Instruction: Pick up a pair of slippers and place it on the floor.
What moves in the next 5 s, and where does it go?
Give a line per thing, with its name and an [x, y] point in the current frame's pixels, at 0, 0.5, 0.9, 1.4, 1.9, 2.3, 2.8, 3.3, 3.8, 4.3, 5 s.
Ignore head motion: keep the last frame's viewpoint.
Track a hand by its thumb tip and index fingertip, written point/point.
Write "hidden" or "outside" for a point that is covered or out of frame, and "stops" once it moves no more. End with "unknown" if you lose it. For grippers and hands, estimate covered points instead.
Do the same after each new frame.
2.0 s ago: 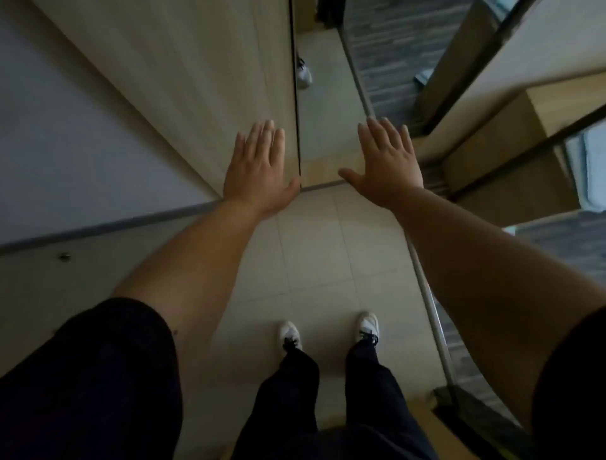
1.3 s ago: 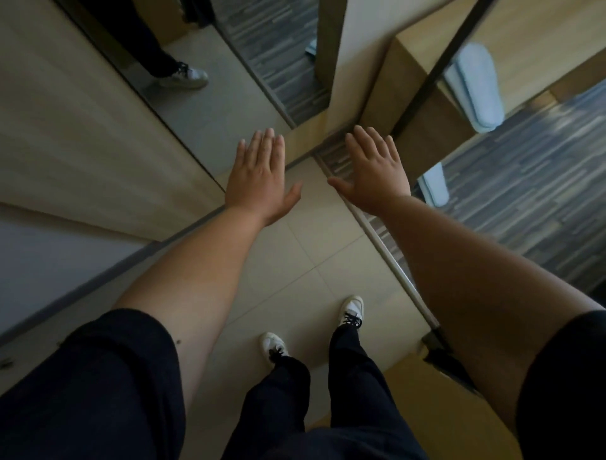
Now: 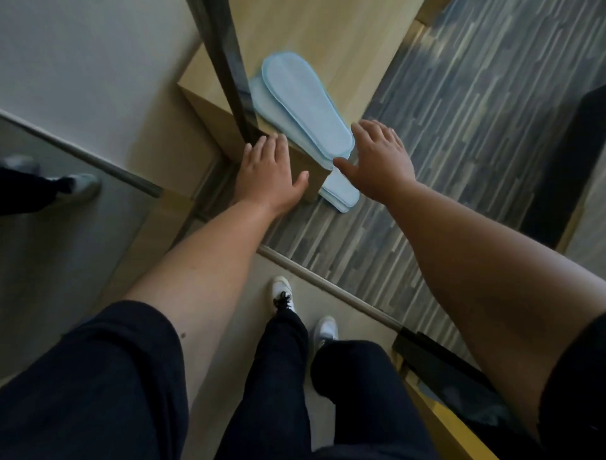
blue slipper with white sole: [308, 104] [308, 104] [305, 103] [328, 108] [275, 215] [180, 299] [125, 335] [192, 276] [219, 247] [220, 243] [212, 241]
left hand: [303, 170]/[279, 134] [293, 117]/[287, 124] [295, 120]/[298, 124] [314, 122]/[315, 125] [257, 228]/[256, 235] [166, 323]/[171, 330] [126, 345]/[141, 331] [175, 284]/[180, 281] [206, 259]/[209, 258] [207, 253]/[209, 253] [201, 259]/[198, 264]
right hand: [336, 157]/[355, 122] [321, 111]/[334, 94] [326, 112]/[333, 110] [349, 111]/[350, 121] [292, 211]/[301, 222] [193, 292]/[205, 295] [147, 354]/[153, 339] [200, 264]/[201, 268] [222, 238]/[225, 240] [223, 233]/[227, 231] [224, 237]/[230, 231]

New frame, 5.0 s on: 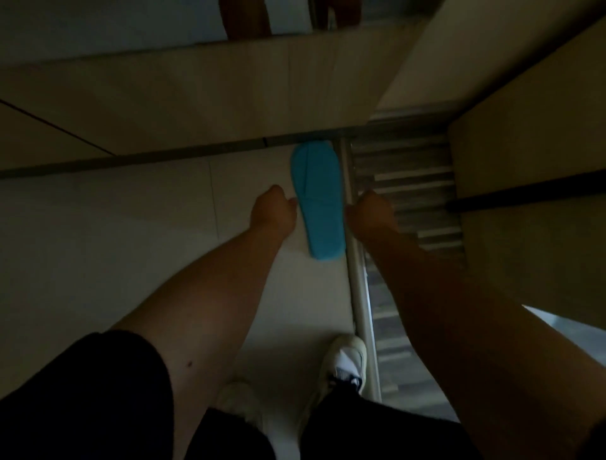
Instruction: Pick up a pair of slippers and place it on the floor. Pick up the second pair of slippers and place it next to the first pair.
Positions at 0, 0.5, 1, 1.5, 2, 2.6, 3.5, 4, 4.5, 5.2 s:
blue slipper with white sole: hidden hidden hidden hidden outside hidden outside [234, 237] [241, 220] [239, 214]
left hand: [294, 196]/[279, 196] [506, 404]/[423, 214] unknown
right hand: [352, 204]/[362, 207] outside unknown

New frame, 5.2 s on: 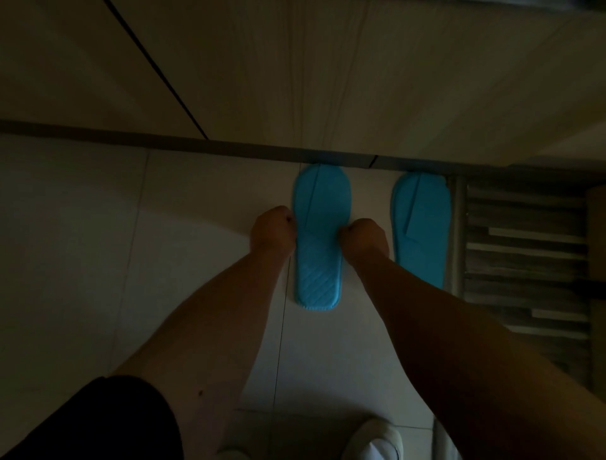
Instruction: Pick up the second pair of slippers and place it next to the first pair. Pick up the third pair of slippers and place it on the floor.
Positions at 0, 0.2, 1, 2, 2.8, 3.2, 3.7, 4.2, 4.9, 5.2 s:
left hand: [289, 218]/[291, 222] [289, 217]/[292, 220] [269, 255]/[251, 182] unknown
right hand: [345, 228]/[346, 237] [346, 230]/[347, 238] [348, 263]/[396, 193] unknown

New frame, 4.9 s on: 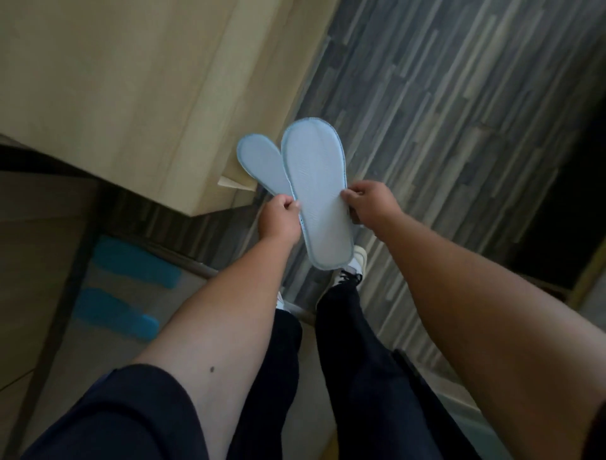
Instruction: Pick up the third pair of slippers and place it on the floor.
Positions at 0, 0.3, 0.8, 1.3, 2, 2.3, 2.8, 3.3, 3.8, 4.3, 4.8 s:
blue slipper with white sole: [319, 193] [336, 200] [185, 201] outside outside outside outside outside outside outside [70, 431]
left hand: [297, 202]/[297, 206] [299, 205]/[301, 212] [139, 229]/[154, 234] outside outside outside outside outside outside outside [52, 446]/[63, 441]
right hand: [342, 191]/[340, 199] [366, 202]/[361, 211] [226, 187]/[234, 194] [24, 373]/[37, 382] outside outside outside outside outside outside [70, 419]/[74, 420]

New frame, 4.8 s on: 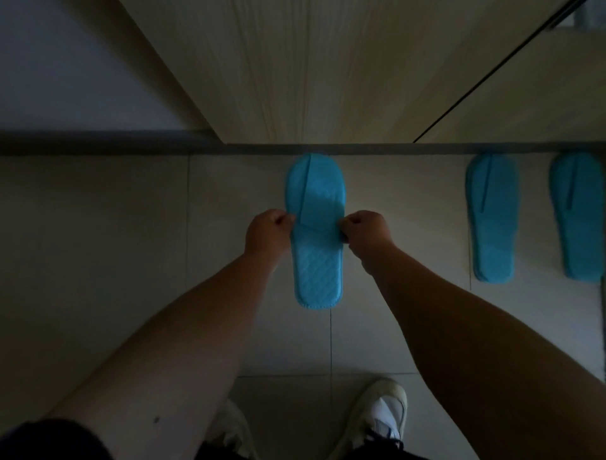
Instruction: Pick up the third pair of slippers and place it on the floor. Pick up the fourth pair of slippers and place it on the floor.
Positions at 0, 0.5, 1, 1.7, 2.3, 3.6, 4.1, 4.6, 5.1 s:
blue slipper with white sole: [317, 230] [309, 224] [306, 222] [321, 202] stops
left hand: [291, 216]/[292, 224] [283, 213]/[278, 211] [278, 210]/[273, 208] [286, 258]/[280, 231] unknown
right hand: [341, 223]/[340, 230] [334, 216]/[331, 220] [330, 213]/[330, 218] [407, 227]/[419, 207] unknown

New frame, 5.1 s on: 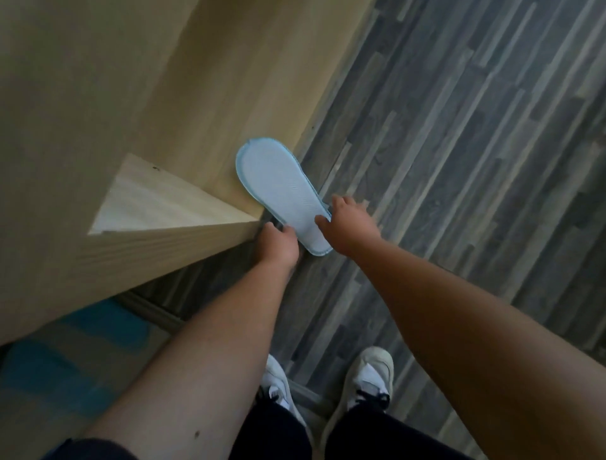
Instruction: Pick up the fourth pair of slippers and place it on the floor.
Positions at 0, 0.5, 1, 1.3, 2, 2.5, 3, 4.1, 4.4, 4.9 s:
blue slipper with white sole: [284, 194] [298, 199] [458, 295] hidden hidden hidden hidden outside outside outside
left hand: [285, 223]/[272, 225] [278, 207]/[282, 210] [371, 286]/[378, 300] unknown
right hand: [318, 214]/[332, 199] [320, 193]/[320, 198] [497, 303]/[500, 264] unknown

